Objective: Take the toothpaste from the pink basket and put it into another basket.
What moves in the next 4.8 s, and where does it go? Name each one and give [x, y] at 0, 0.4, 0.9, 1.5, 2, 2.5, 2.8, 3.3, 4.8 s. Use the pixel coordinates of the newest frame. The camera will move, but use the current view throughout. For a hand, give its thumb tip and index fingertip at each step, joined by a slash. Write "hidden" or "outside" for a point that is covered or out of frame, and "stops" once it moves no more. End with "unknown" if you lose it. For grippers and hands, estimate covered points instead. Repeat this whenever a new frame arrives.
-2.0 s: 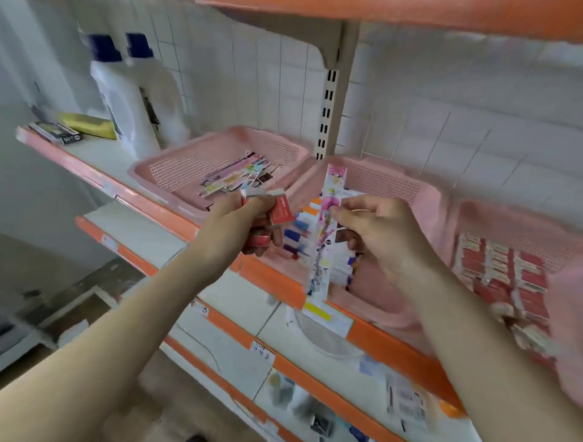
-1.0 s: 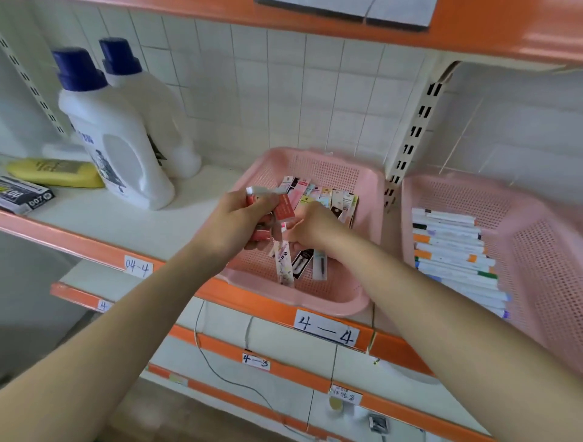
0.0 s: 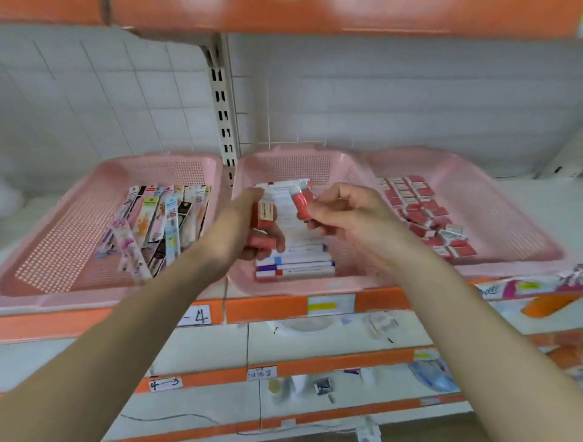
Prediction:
handful of red and white erasers: [263, 224] [398, 220] [434, 225] [457, 222] [454, 235] [453, 254] [449, 252] [443, 254] hidden
red and white eraser: [303, 202] [462, 199] [460, 245] [477, 251] [477, 251] hidden hidden hidden hidden
left hand: [261, 187]/[274, 215] [406, 189]/[417, 211] [448, 198]/[447, 197] [471, 212]/[458, 208] [471, 236]/[460, 224] [439, 255]/[451, 248] [431, 254]/[453, 260] [436, 255]/[435, 257] outside/[554, 209]
right hand: [305, 212]/[314, 211] [460, 212]/[469, 204] [457, 251]/[458, 251] [468, 238]/[463, 223] [483, 246]/[470, 225] [485, 255]/[473, 246] [486, 256]/[471, 256] [473, 260]/[486, 259] outside

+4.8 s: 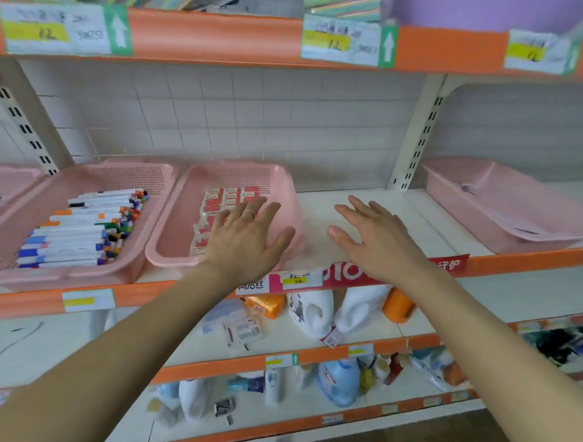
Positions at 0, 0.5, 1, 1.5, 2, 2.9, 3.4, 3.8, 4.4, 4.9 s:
pair of small barcoded erasers: hidden [466, 185] [466, 185] [466, 185] [468, 185] [470, 187] [470, 157] [429, 169] [288, 267] [233, 259]
small red and white erasers: hidden hidden hidden [495, 186] [475, 192] [485, 191] [495, 162] [460, 166] [331, 241] [277, 233]
left hand: [290, 228]/[276, 205] [472, 225]/[435, 202] [507, 211]/[475, 196] [496, 200]/[484, 181] [470, 199]/[462, 182] [468, 190]/[467, 194] [475, 162]/[477, 163] [438, 175]/[432, 186] [297, 278]/[301, 280] [241, 265]/[240, 253]
right hand: [332, 227]/[336, 203] [505, 218]/[492, 198] [527, 202]/[516, 188] [506, 198]/[492, 184] [480, 198]/[465, 188] [493, 190]/[486, 189] [500, 164]/[493, 163] [464, 173]/[455, 165] [335, 249]/[321, 229] [277, 241]/[269, 221]

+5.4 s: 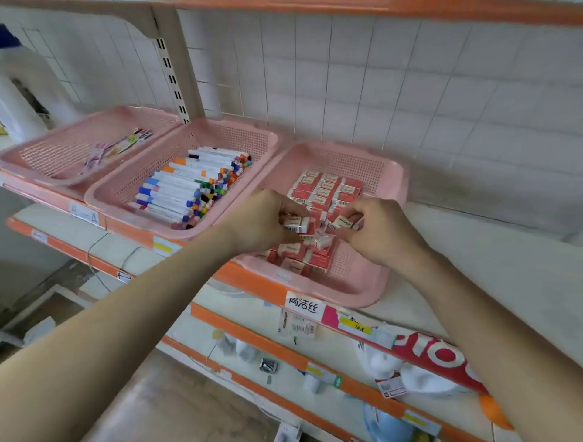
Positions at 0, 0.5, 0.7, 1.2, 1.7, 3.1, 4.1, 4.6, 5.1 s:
long pink and blue pen refill packets: hidden [88, 158] [88, 158] [88, 158] [88, 158] hidden [85, 168] [106, 142] [113, 144]
pair of small barcoded erasers: [297, 224] [295, 231] [294, 230] [263, 237] hidden hidden hidden hidden hidden
small red and white erasers: [343, 221] [333, 229] [320, 230] [311, 229] hidden hidden hidden hidden hidden
left hand: [301, 236]/[310, 212] [288, 244]/[311, 225] [288, 246]/[307, 225] [262, 241]/[275, 231] [270, 241]/[268, 230] [68, 132]/[92, 135] [84, 165]/[81, 162] [101, 140]/[113, 141] [92, 179]/[103, 164]
right hand: [335, 230]/[339, 213] [337, 234]/[335, 224] [325, 231]/[326, 222] [317, 216]/[315, 216] [299, 209]/[302, 202] [92, 141]/[100, 122] [109, 170]/[101, 169] [115, 154]/[119, 151] [92, 184]/[111, 166]

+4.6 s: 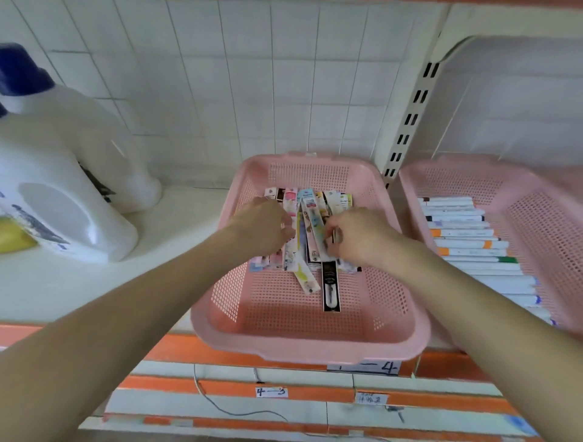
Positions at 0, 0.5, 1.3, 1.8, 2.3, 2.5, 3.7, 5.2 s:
long pink and blue pen refill packets: [290, 228] [303, 229] [313, 230] [314, 225] [310, 224] [310, 223] [304, 226] [306, 227]
left hand: [295, 230]/[291, 223] [309, 296]/[293, 264] [301, 273]/[295, 245] [308, 268]/[312, 223] [275, 272]/[309, 226] [257, 261]/[304, 228] [294, 274]/[291, 234] [288, 271]/[298, 223]
right hand: [328, 246]/[323, 239] [335, 307]/[335, 267] [339, 258]/[335, 264] [323, 278]/[320, 236] [336, 285]/[321, 227] [361, 269]/[327, 230] [316, 265]/[316, 241] [330, 269]/[313, 228]

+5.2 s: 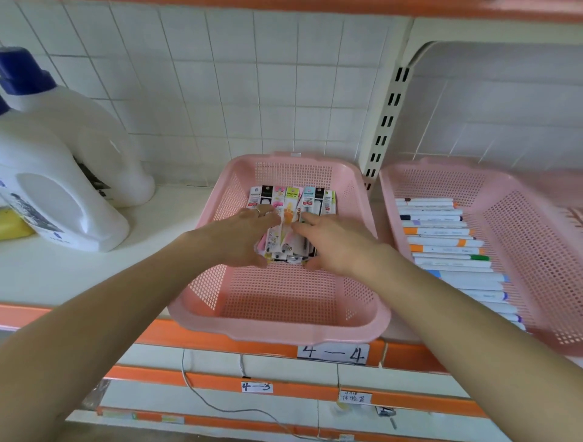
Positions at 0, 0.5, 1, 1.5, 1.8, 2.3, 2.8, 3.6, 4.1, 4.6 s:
white marker with blue cap: hidden [458, 294] [458, 294] [458, 294] [458, 294] [458, 294] [458, 294] [473, 302] [487, 322] [481, 321]
left hand: [268, 264]/[280, 219] [440, 254]/[415, 227] [437, 240]/[423, 219] [432, 227]/[422, 215] [435, 218]/[410, 192] [444, 225]/[428, 200] [461, 228]/[440, 198] [476, 306]/[466, 287] [508, 335]/[469, 298] [505, 328]/[451, 302]
right hand: [308, 263]/[293, 223] [468, 239]/[451, 214] [456, 241]/[445, 220] [466, 216]/[451, 194] [452, 216]/[443, 207] [463, 218]/[448, 208] [473, 202]/[461, 199] [498, 302]/[491, 283] [508, 298]/[519, 300] [504, 307]/[513, 310]

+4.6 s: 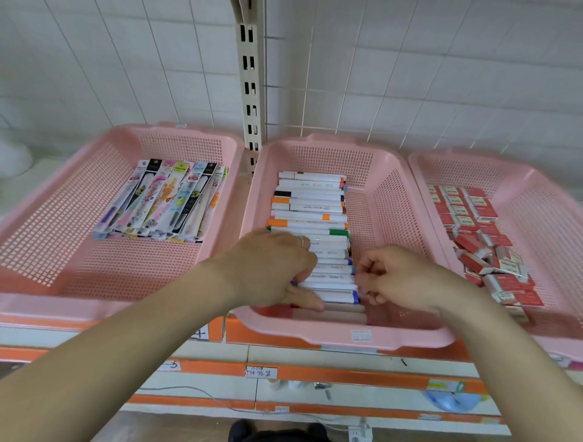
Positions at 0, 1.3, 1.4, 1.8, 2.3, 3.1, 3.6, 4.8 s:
left hand: [325, 301]/[293, 277] [318, 277]/[348, 258] [328, 282]/[349, 257] [327, 296]/[321, 233] [314, 239]/[308, 200] [313, 215]/[307, 183] [324, 238]/[314, 201] [477, 251]/[437, 228]
right hand: [352, 281]/[356, 284] [340, 211]/[335, 215] [341, 214]/[331, 218] [340, 211]/[331, 223] [345, 211]/[331, 218] [341, 178]/[341, 178] [338, 198]/[338, 194] [528, 245]/[518, 204]

